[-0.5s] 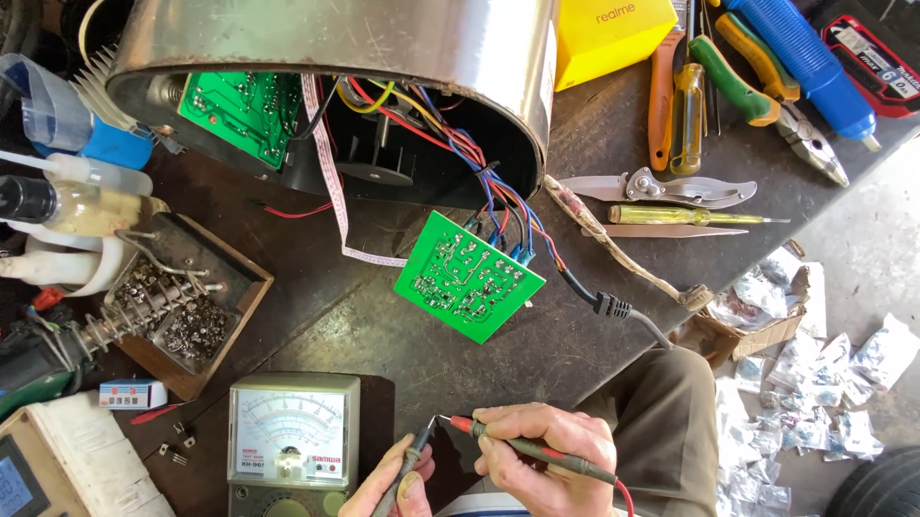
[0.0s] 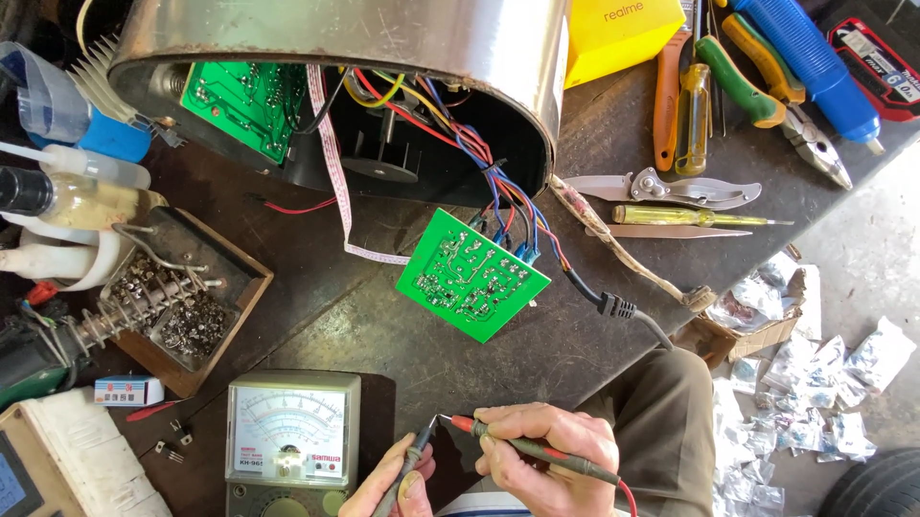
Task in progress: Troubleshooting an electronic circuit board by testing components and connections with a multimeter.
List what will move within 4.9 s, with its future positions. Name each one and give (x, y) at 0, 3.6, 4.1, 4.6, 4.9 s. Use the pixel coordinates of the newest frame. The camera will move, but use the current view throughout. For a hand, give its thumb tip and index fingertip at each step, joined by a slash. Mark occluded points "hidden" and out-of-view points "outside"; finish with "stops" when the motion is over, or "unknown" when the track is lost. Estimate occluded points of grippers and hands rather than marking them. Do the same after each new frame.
green circuit board with attached wires: (471, 276) (471, 276) (471, 276) (471, 276) (460, 294)
left hand: (413, 470)/(406, 446) (544, 397)/(497, 385) unknown
right hand: (485, 434)/(491, 438) (593, 266)/(590, 251) (571, 410)/(567, 399) unknown

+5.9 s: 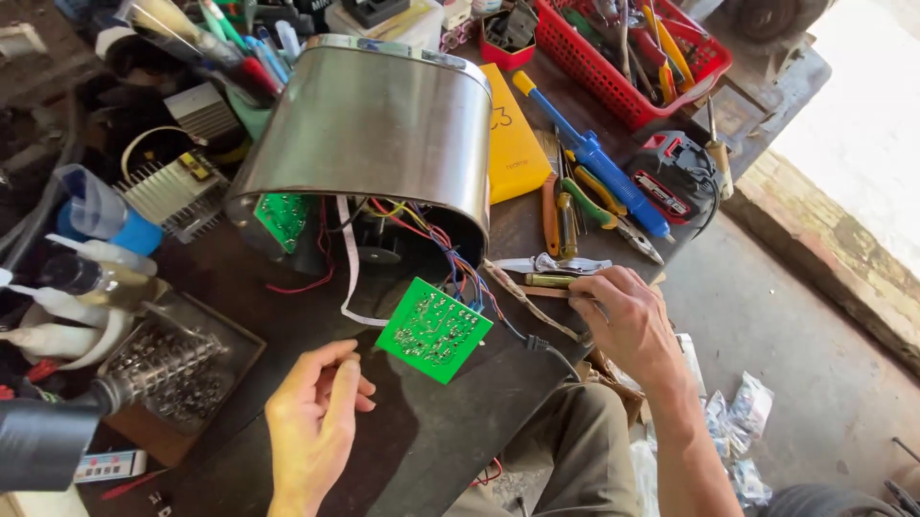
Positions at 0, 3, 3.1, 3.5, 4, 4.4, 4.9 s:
metal tweezers: (561, 293) (561, 293) (561, 293) (561, 293) (566, 287) (607, 302) (471, 447)
right hand: (577, 300)/(574, 289) (739, 257)/(784, 240) (728, 291)/(747, 279) (596, 342)/(595, 330) (572, 294)/(573, 285) (620, 325)/(616, 311) (447, 454)/(453, 444)

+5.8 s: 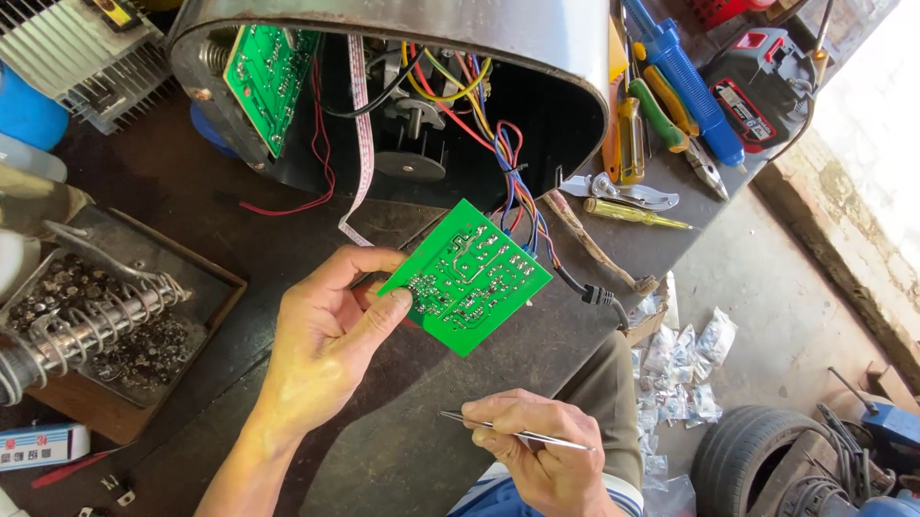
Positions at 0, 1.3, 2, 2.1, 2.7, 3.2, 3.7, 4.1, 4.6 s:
green circuit board with attached wires: (464, 277) (467, 277) (467, 276) (466, 276) (469, 283) (475, 286) stops
metal tweezers: (516, 431) (517, 448) (516, 447) (516, 447) (556, 429) (532, 378) (534, 383) (525, 380) (510, 386)
left hand: (409, 296)/(414, 271) (412, 302)/(414, 269) (414, 302)/(414, 270) (414, 304)/(415, 269) (414, 314)/(419, 275) (431, 334)/(428, 285) (442, 336)/(438, 270) (435, 333)/(452, 286) (432, 330)/(453, 291)
right hand: (480, 434)/(496, 425) (477, 443)/(496, 436) (474, 444)/(496, 436) (476, 442)/(494, 433) (520, 420)/(539, 428) (490, 356)/(517, 362) (494, 355)/(502, 366) (500, 365)/(527, 372) (476, 370)/(481, 381)

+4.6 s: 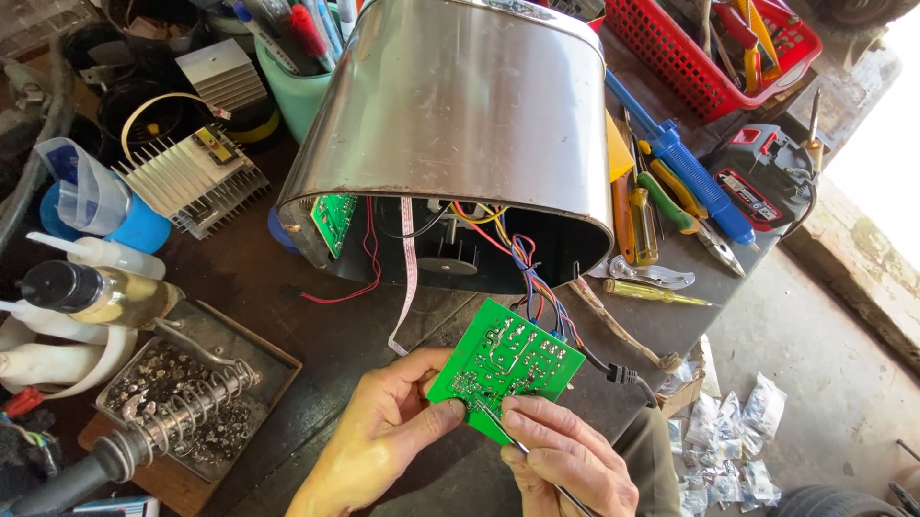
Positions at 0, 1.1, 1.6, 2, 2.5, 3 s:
metal tweezers: (540, 464) (536, 461) (540, 456) (517, 516) (547, 514) (532, 493)
left hand: (467, 407)/(485, 369) (467, 404)/(486, 362) (465, 403)/(485, 364) (456, 390)/(470, 348) stops
right hand: (508, 447)/(513, 458) (495, 438)/(516, 443) (507, 439)/(529, 450) outside/(501, 483) (502, 497)/(513, 488) (488, 486)/(511, 479)

